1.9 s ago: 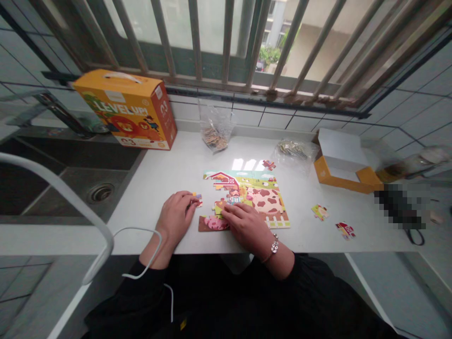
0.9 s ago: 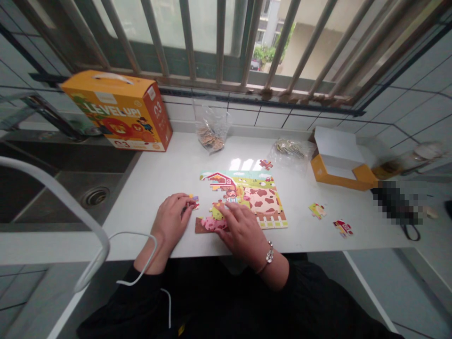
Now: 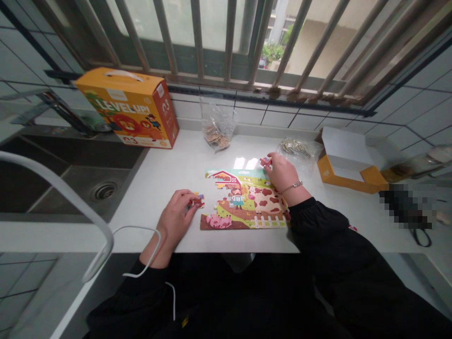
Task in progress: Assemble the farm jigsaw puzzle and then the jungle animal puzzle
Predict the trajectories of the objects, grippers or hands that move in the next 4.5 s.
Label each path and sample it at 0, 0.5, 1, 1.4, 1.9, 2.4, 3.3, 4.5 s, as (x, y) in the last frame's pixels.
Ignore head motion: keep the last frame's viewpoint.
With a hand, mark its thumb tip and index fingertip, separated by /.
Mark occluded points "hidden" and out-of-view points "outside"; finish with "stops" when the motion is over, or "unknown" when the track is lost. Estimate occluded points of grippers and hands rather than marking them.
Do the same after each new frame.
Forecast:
purple, yellow and red puzzle piece: (198, 200) (209, 197) (212, 194) (210, 195) (211, 196) (211, 197) (211, 194) (209, 198)
red barn door puzzle piece: (266, 163) (246, 201) (246, 200) (247, 200) (246, 199) (247, 200) stops
yellow-green puzzle piece: (324, 211) (324, 211) (324, 211) (324, 211) (324, 211) (324, 211) (324, 212) (237, 211)
left hand: (197, 204)/(199, 201) (202, 199)/(204, 198) (203, 195)/(209, 194) (205, 194)/(211, 195) (210, 199)/(215, 198) (211, 199)/(214, 197) (211, 198)/(211, 192) (198, 207)/(201, 205)
right hand: (266, 165)/(268, 158) (249, 207)/(246, 204) (250, 207)/(246, 206) (250, 208)/(246, 206) (251, 208)/(247, 207) (250, 208)/(247, 207) (319, 217)/(322, 206) (240, 222)/(238, 210)

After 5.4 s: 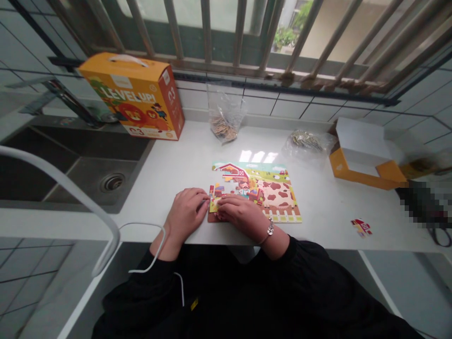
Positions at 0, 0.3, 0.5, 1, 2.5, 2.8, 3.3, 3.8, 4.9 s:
left hand: (207, 203)/(210, 202) (207, 203)/(210, 201) (208, 203)/(211, 200) (208, 204)/(212, 200) (214, 208)/(216, 202) (214, 209)/(216, 203) (214, 207)/(218, 202) (214, 206)/(218, 203) (205, 196)/(204, 197)
right hand: (218, 215)/(218, 216) (219, 213)/(216, 214) (220, 212)/(216, 212) (218, 215)/(218, 216) (227, 199)/(216, 190) (221, 203)/(214, 193) (228, 197)/(224, 200) (224, 204)/(225, 209) (226, 205)/(217, 193)

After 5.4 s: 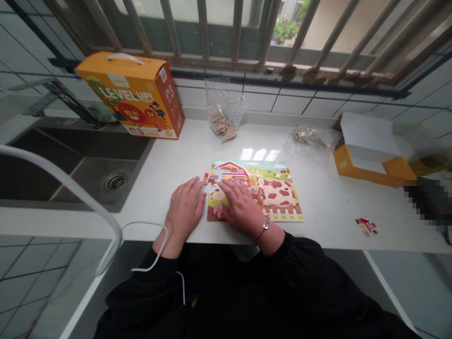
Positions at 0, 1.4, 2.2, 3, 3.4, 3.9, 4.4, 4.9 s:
purple, yellow and red puzzle piece: (210, 179) (212, 180) (217, 184) stops
left hand: (204, 194)/(206, 183) (211, 184)/(214, 176) (215, 189)/(221, 186) (219, 193)/(222, 193) (220, 193)/(222, 194) (212, 189)/(219, 182) (213, 188)/(218, 181) (216, 191)/(224, 189)
right hand: (226, 205)/(216, 184) (262, 204)/(262, 203) stops

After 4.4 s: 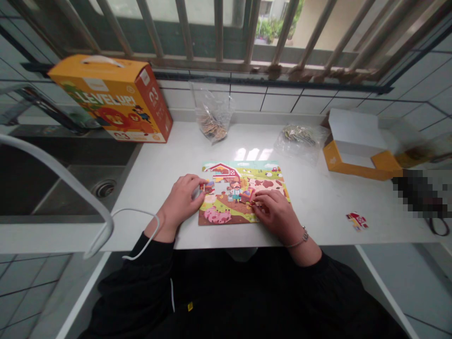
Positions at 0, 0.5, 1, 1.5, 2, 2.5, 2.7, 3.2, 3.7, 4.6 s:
red barn door puzzle piece: (247, 195) (248, 195) (247, 195) (246, 197) (221, 185) stops
left hand: (204, 192)/(208, 184) (207, 195)/(215, 192) (204, 194)/(214, 194) (205, 197)/(214, 195) (205, 196)/(212, 196) (205, 197)/(212, 195) (204, 197)/(215, 191) (205, 197)/(217, 191) (205, 198)/(217, 192) (211, 198)/(219, 190)
right hand: (255, 205)/(254, 204) (255, 205)/(254, 204) (255, 205)/(253, 205) (254, 206)/(251, 204) (230, 194)/(226, 192) (231, 192)/(226, 194) (228, 192)/(225, 193) (228, 194)/(224, 192) (228, 193)/(224, 193) (292, 197)/(290, 186)

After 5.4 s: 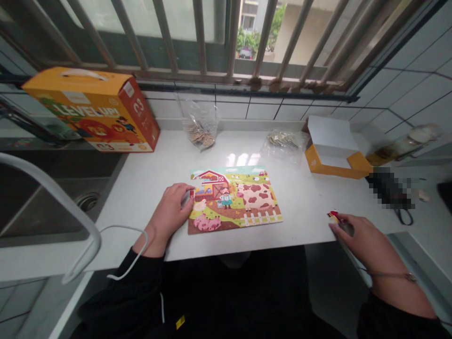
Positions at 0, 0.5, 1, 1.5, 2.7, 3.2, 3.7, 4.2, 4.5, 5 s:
farm jigsaw puzzle: (233, 198) (233, 198) (233, 198) (233, 198) (232, 199) (237, 193) (252, 181) (257, 173) (257, 162) (257, 151)
red and white barn roof puzzle piece: (335, 218) (297, 202) (196, 183) (196, 183) (229, 136) stops
clear plastic bag for green pieces: (284, 147) (284, 147) (284, 147) (284, 147) (284, 147) (282, 146) (290, 142) (294, 152) (294, 147) (288, 144)
stack of green jungle puzzle pieces: (282, 141) (282, 141) (282, 141) (282, 141) (282, 141) (281, 141) (285, 140) (289, 150) (288, 145) (284, 141)
left hand: (192, 198)/(195, 192) (191, 197)/(194, 191) (187, 197)/(190, 190) (190, 197)/(195, 190) (210, 216)/(201, 194) (217, 224)/(212, 193) (236, 208)/(235, 186) (241, 195)/(245, 180) (243, 180)/(244, 169) (245, 168)/(245, 160)
right hand: (331, 223)/(335, 219) (299, 210)/(302, 201) (202, 191)/(200, 189) (201, 192)/(197, 189) (222, 174)/(218, 169) (275, 165)/(278, 158) (299, 147)/(296, 146) (311, 145)/(309, 144) (310, 146)/(313, 145) (284, 159)/(278, 156)

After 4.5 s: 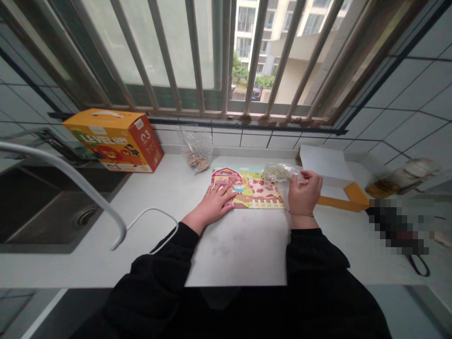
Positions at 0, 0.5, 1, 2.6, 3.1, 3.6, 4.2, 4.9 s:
farm jigsaw puzzle: (246, 188) (248, 177) (248, 173) (244, 173) stops
clear plastic bag for green pieces: (282, 175) (278, 172) (279, 170) (250, 209) (252, 206) (250, 206) (263, 192) (280, 175)
stack of green jungle puzzle pieces: (278, 173) (274, 169) (277, 167) (235, 199) (239, 197) (239, 195) (241, 205) (260, 181)
left hand: (233, 205)/(236, 194) (237, 193)/(239, 184) (238, 188)/(239, 181) (229, 211)/(225, 198) (228, 208)/(228, 197) (228, 203)/(223, 188) unknown
right hand: (296, 176)/(300, 174) (274, 186)/(269, 183) (259, 181)/(263, 179) (234, 205)/(235, 188) (236, 206)/(234, 191) (233, 204)/(229, 193) (242, 220)/(234, 199) (255, 183)/(258, 175)

